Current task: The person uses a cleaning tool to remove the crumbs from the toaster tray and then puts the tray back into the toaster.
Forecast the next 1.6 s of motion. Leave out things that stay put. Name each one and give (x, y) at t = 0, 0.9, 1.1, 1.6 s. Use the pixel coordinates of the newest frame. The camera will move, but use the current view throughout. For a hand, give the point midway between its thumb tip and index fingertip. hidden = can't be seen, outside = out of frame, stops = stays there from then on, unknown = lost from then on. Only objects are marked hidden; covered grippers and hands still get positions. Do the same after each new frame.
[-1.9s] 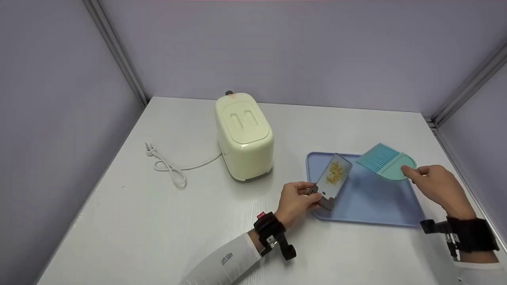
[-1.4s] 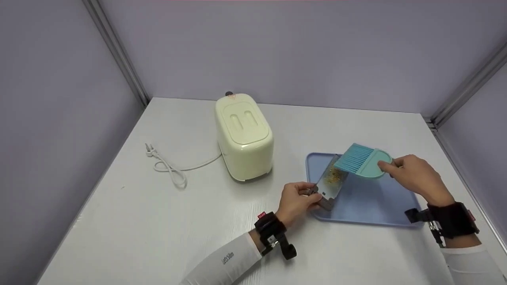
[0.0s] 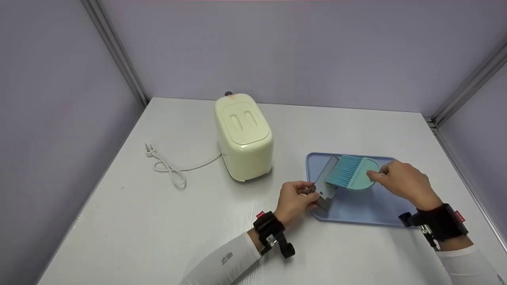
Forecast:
teal hand brush: (355, 173) (368, 176) (369, 172) (354, 167)
right hand: (373, 182) (385, 184) (385, 178) (371, 177)

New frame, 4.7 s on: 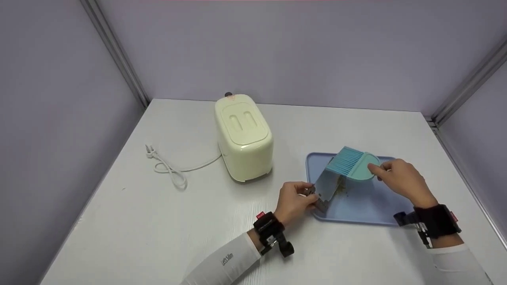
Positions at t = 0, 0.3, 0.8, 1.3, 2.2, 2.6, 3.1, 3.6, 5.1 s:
teal hand brush: (355, 164) (349, 171) (354, 177) (362, 178) (358, 162) (352, 167) (356, 175) (367, 180) (343, 184)
right hand: (372, 173) (365, 177) (369, 183) (378, 184) (376, 171) (369, 176) (373, 183) (383, 185) (359, 189)

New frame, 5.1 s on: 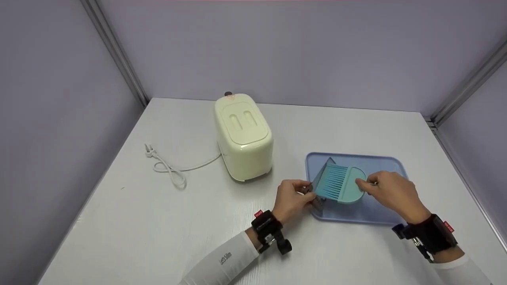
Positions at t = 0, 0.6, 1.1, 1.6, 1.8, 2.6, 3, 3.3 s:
teal hand brush: (343, 184) (352, 188) (367, 172) (361, 161) (358, 160) (365, 173) (371, 175) (365, 178)
right hand: (359, 189) (369, 191) (383, 177) (377, 168) (374, 167) (382, 181) (389, 182) (383, 186)

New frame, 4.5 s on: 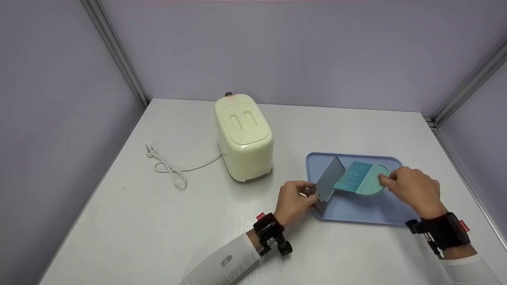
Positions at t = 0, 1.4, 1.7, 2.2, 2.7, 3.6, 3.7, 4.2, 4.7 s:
teal hand brush: (364, 179) (371, 159) (366, 159) (370, 166) (374, 171) (356, 167) (353, 169) (348, 176) (346, 185)
right hand: (382, 186) (388, 169) (382, 168) (389, 174) (394, 180) (375, 177) (372, 179) (366, 187) (365, 196)

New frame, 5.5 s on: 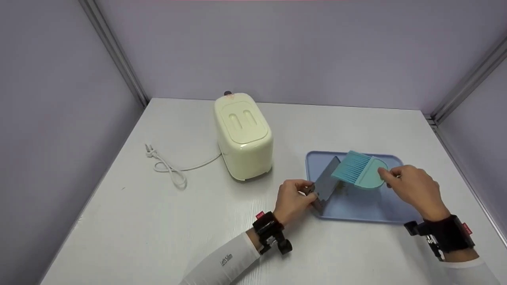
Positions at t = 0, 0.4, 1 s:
teal hand brush: (362, 170) (349, 171) (341, 183)
right hand: (380, 180) (366, 179) (360, 191)

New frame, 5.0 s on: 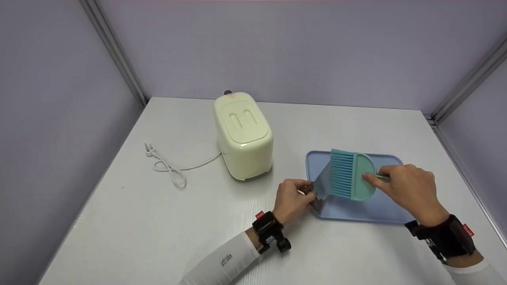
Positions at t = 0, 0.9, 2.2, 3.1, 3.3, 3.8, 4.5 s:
teal hand brush: (353, 175) (342, 181) (349, 180) (363, 169) (366, 168) (373, 168) (347, 183)
right hand: (371, 180) (362, 185) (372, 187) (380, 174) (386, 176) (392, 170) (366, 184)

